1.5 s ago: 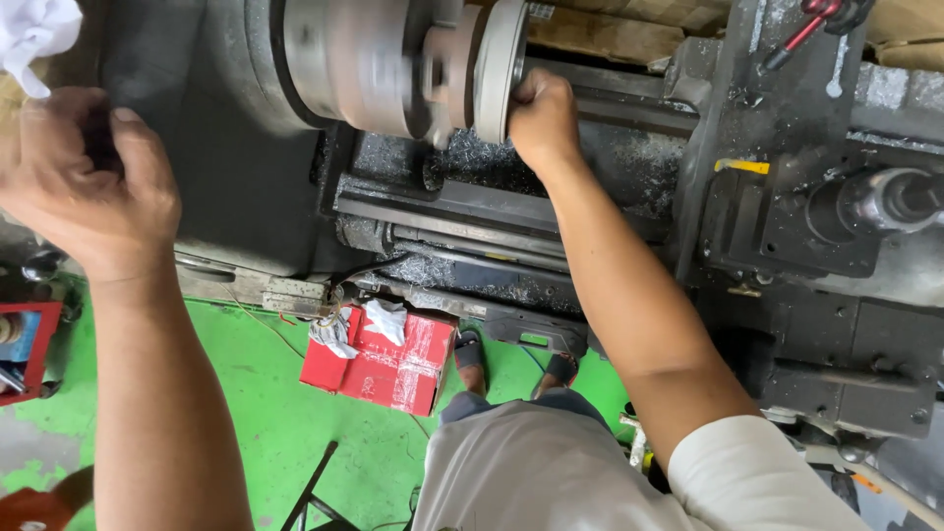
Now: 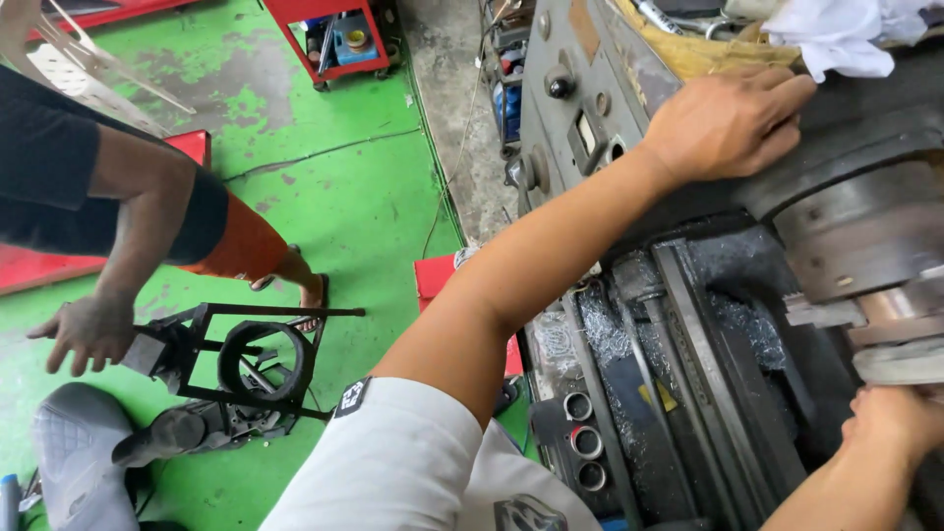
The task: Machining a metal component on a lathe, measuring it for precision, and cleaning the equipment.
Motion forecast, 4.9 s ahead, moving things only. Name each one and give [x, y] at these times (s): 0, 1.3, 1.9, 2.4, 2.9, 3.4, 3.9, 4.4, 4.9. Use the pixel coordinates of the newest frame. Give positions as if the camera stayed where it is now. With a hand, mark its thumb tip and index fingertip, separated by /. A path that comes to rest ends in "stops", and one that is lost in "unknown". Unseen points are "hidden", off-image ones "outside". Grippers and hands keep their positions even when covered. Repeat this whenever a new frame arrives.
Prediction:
left hand: [796, 123]/[786, 108] [794, 130]/[809, 93] [810, 117]/[809, 109] stops
right hand: [903, 368]/[898, 382] [909, 376]/[909, 370] [893, 381]/[921, 381] [894, 392]/[927, 381] [898, 382]/[922, 372] [898, 368]/[913, 360] [894, 365]/[913, 356] [889, 370]/[915, 363] [896, 378]/[907, 375]

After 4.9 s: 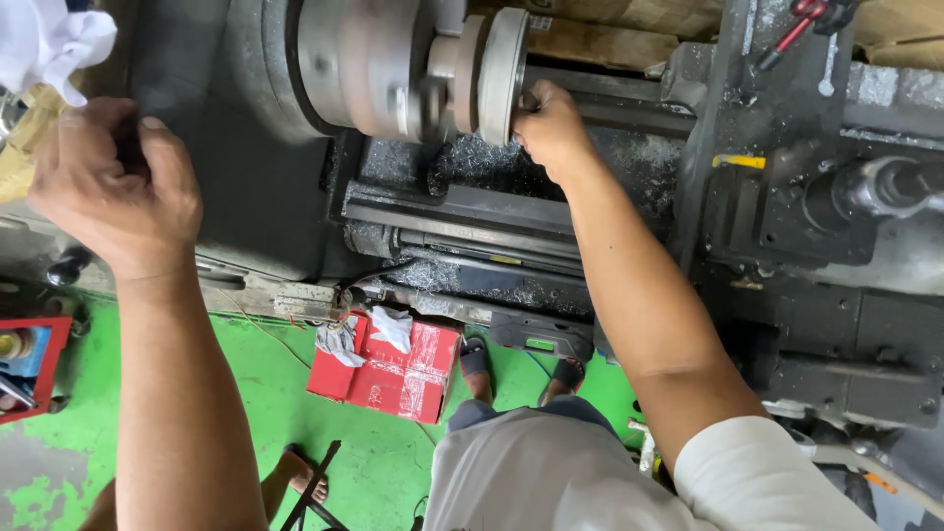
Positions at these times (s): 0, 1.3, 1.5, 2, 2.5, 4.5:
small metal tool bit with brass-colored tip: [527, 102] [547, 106] [575, 156] [554, 300] [538, 285] [538, 285]
left hand: [144, 126]/[135, 118] [139, 131]/[133, 118] [143, 126]/[144, 120] [85, 132]/outside outside outside
right hand: [512, 120]/[512, 110] [539, 124]/[545, 117] [576, 163]/[597, 182] [545, 307]/[558, 308] [502, 328]/[505, 313] [605, 449]/[604, 430]

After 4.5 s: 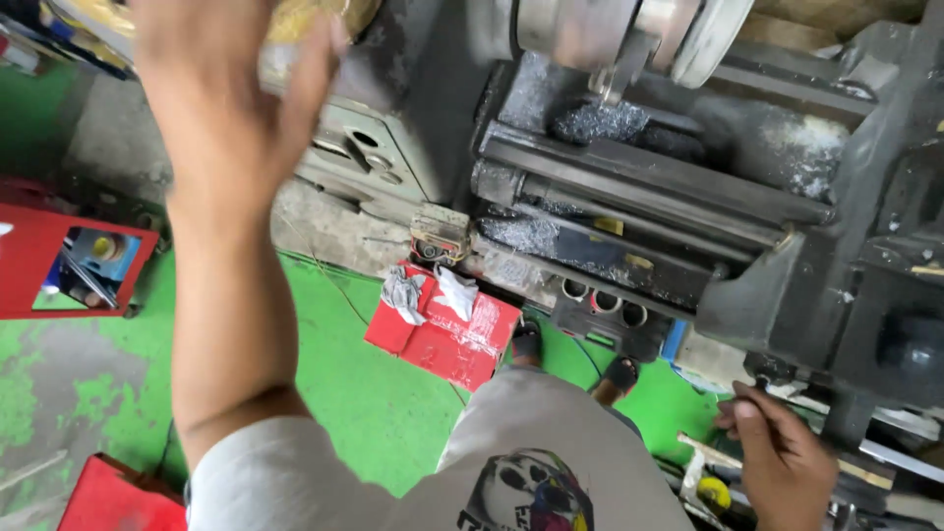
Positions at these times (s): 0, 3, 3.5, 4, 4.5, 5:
yellow brush with black handle: hidden hidden hidden hidden [848, 27] [780, 9]

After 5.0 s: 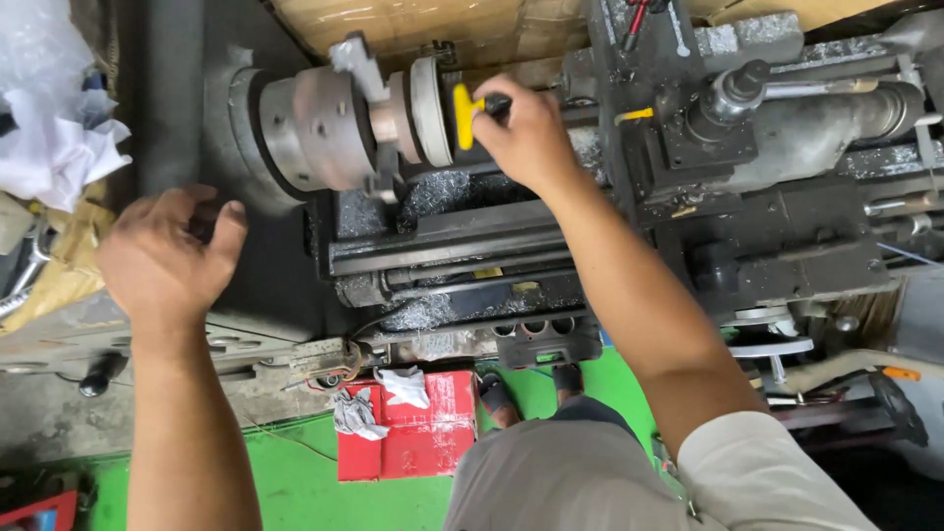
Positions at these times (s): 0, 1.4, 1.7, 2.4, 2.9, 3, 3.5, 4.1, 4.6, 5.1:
yellow brush with black handle: [469, 114] [480, 113] [487, 103] [485, 89] [498, 58] [482, 102] [484, 86] [487, 94] [503, 80] [495, 80]
right hand: [475, 114]/[473, 104] [493, 108]/[489, 100] [498, 101]/[497, 89] [509, 79]/[503, 75] [513, 77]/[516, 62] [493, 105]/[488, 95] [500, 104]/[499, 89] [503, 109]/[504, 91] [517, 94]/[518, 77] [506, 87]/[511, 72]

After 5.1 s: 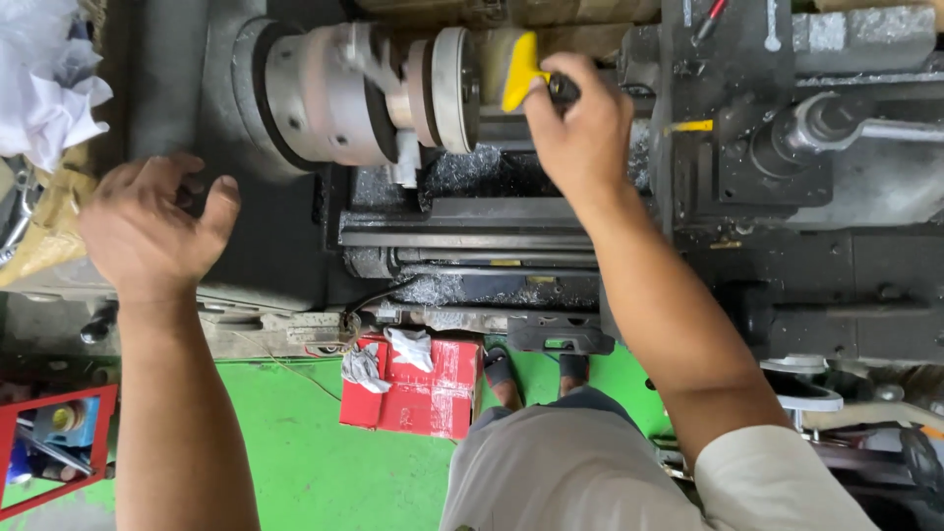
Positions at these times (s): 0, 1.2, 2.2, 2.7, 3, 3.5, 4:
yellow brush with black handle: [524, 72] [512, 110] [546, 73] [525, 86] [531, 76] [513, 102] [503, 114]
right hand: [536, 82]/[544, 65] [544, 109]/[537, 96] [559, 85]/[563, 68] [543, 87]/[545, 79] [548, 88]/[549, 76] [534, 102]/[533, 90] [523, 117]/[519, 106]

